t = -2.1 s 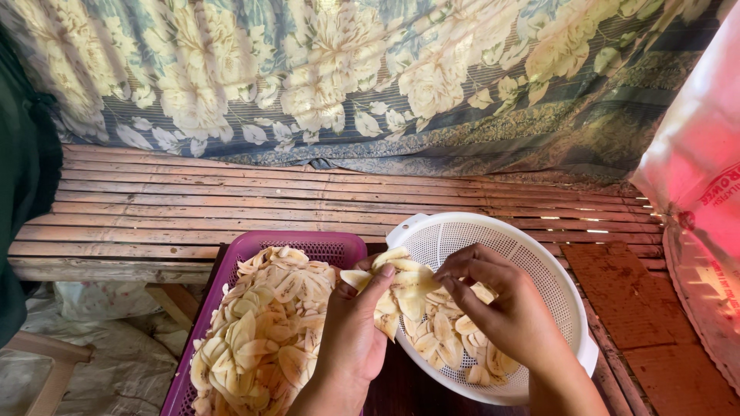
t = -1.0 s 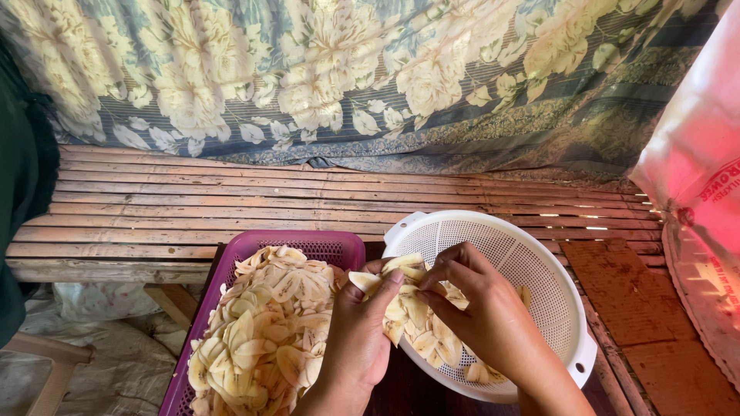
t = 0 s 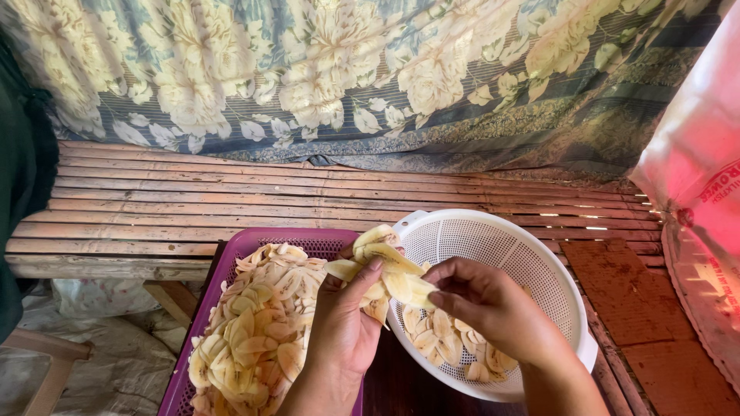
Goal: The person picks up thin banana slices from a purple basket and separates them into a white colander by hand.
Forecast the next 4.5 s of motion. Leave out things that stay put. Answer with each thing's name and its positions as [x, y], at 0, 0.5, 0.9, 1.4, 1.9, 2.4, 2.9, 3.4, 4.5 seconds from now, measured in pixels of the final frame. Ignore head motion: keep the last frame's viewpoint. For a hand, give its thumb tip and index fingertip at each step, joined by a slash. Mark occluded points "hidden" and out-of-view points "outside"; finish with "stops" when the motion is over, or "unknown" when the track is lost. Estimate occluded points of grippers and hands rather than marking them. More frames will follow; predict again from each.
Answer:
bunch of banana slices: [382, 272] [398, 280] [394, 273] [397, 271] [401, 276] [408, 284] [409, 280] [406, 282] [393, 280]
left hand: [374, 264]/[370, 243] [399, 274]/[396, 266] [409, 280]/[400, 252] [414, 279]/[403, 248] [426, 286]/[412, 250] [425, 294]/[416, 258] [423, 290]/[412, 253] [425, 290]/[418, 258] [382, 269]/[391, 253]
right hand: [436, 298]/[427, 285] [447, 279]/[439, 259] [434, 288]/[425, 265] [443, 283]/[433, 261] [435, 291]/[434, 266] [486, 272]/[482, 254] [483, 261]/[475, 241] [467, 272]/[461, 246] [456, 296]/[442, 278]

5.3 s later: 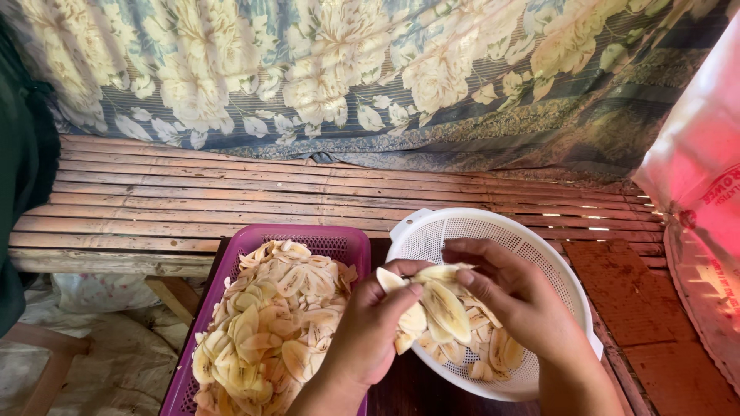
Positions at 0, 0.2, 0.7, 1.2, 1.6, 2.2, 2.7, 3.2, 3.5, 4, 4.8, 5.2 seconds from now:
bunch of banana slices: [423, 300] [425, 304] [406, 294] [410, 301] [391, 283] [408, 296] [393, 285] [392, 286] [383, 282] [425, 305] [432, 304] [433, 300]
left hand: [419, 288]/[434, 278] [424, 294]/[436, 277] [405, 279]/[417, 268] [426, 290]/[436, 277] [383, 261]/[392, 245] [408, 275]/[420, 247] [378, 255]/[395, 234] [368, 256]/[390, 232] [359, 250]/[390, 231] [429, 310]/[427, 259] [439, 310]/[437, 249] [439, 312]/[435, 250]
right hand: [464, 276]/[450, 253] [463, 284]/[455, 278] [472, 281]/[463, 263] [439, 312]/[442, 293] [499, 312]/[497, 303] [439, 288]/[441, 257] [498, 264]/[489, 238] [446, 292]/[446, 273] [469, 284]/[462, 268] [449, 303]/[448, 280] [430, 314]/[439, 279] [456, 299]/[449, 268]

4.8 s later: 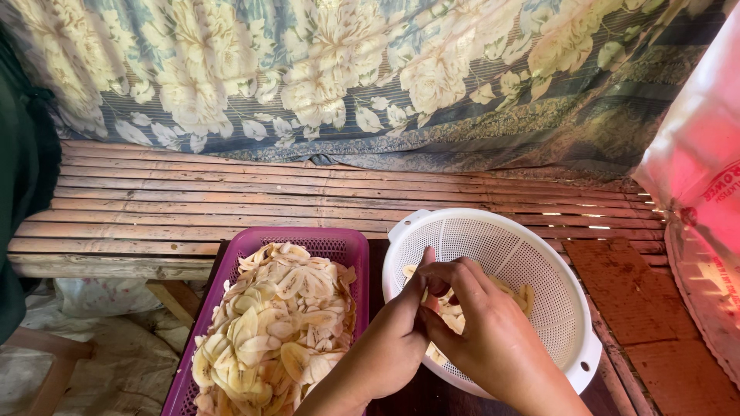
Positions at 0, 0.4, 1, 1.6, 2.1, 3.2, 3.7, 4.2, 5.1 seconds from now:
bunch of banana slices: [429, 305] [431, 301] [414, 302] [417, 307] [419, 311] [415, 301] [410, 308] [409, 302] [408, 299]
left hand: [436, 311]/[434, 250] [436, 313]/[433, 251] [414, 315]/[419, 245] [424, 305]/[426, 252] [424, 300]/[433, 256] [419, 292]/[424, 257] [404, 275]/[423, 259] [415, 300]/[412, 241] [418, 287]/[428, 265]
right hand: [427, 315]/[435, 280] [454, 300]/[446, 269] [438, 316]/[425, 293] [437, 302]/[425, 286] [447, 293]/[441, 277] [484, 264]/[482, 247] [470, 277]/[460, 263] [431, 309]/[418, 284] [439, 301]/[430, 276]

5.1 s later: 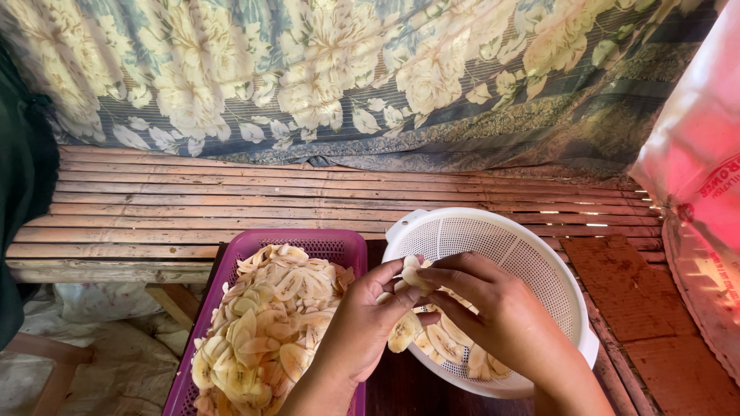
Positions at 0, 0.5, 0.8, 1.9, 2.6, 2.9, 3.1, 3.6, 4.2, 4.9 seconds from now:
bunch of banana slices: [407, 299] [417, 301] [424, 311] [417, 308] [414, 304] [415, 305] [419, 299] [404, 306] [409, 284] [428, 279]
left hand: [417, 287]/[426, 264] [424, 295]/[433, 278] [442, 309]/[451, 297] [419, 286]/[429, 287] [417, 288]/[428, 283] [425, 291]/[436, 290] [417, 286]/[424, 283] [391, 285]/[399, 242] [406, 288]/[383, 219] [417, 287]/[412, 280]
right hand: [438, 300]/[428, 275] [486, 266]/[478, 247] [452, 289]/[446, 264] [477, 293]/[466, 284] [446, 301]/[434, 281] [446, 309]/[441, 285] [446, 305]/[441, 279] [471, 285]/[476, 270] [444, 293]/[444, 268] [493, 274]/[480, 252]

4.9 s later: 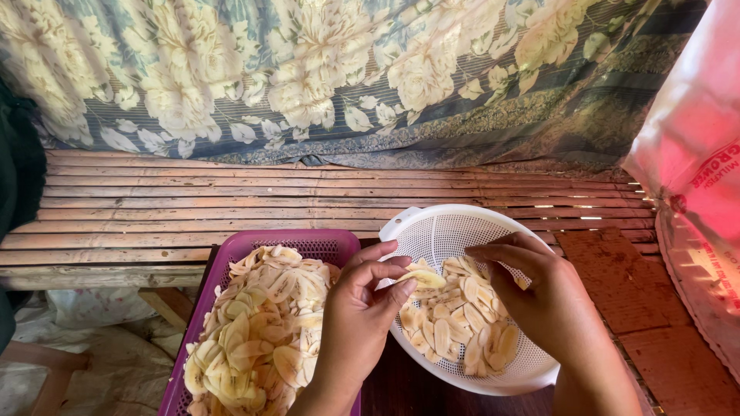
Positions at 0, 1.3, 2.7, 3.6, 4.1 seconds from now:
bunch of banana slices: [257, 289] [250, 293] [236, 296] [299, 263] [338, 272]
left hand: [411, 285]/[405, 278] [240, 298]/[276, 281] [241, 294]/[249, 279] [275, 263]/[290, 232] [316, 264]/[328, 248]
right hand: [486, 270]/[473, 249] [502, 262]/[494, 247] [483, 268]/[475, 250] [419, 307]/[411, 281] [386, 315]/[370, 261]

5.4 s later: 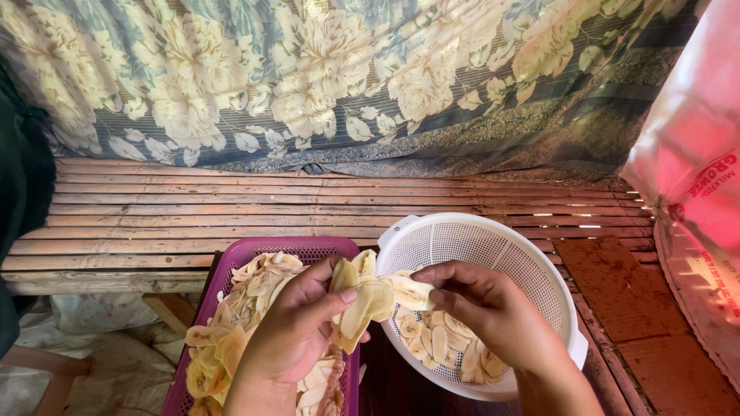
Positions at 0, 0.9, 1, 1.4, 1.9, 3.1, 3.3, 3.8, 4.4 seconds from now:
bunch of banana slices: [365, 296] [398, 291] [398, 292] [394, 294] [400, 292] [391, 277] [392, 277] [389, 272] [394, 276]
left hand: [351, 293]/[364, 274] [428, 306]/[410, 261] [420, 305]/[409, 266] [400, 301]/[399, 265] [401, 297]/[401, 267] [387, 290]/[381, 245] stops
right hand: [434, 298]/[420, 282] [433, 297]/[426, 275] [429, 300]/[422, 278] [461, 289]/[450, 268] [493, 246]/[480, 225] [409, 305]/[403, 283] [433, 286]/[420, 271] [403, 308]/[401, 282] [455, 267]/[447, 253]

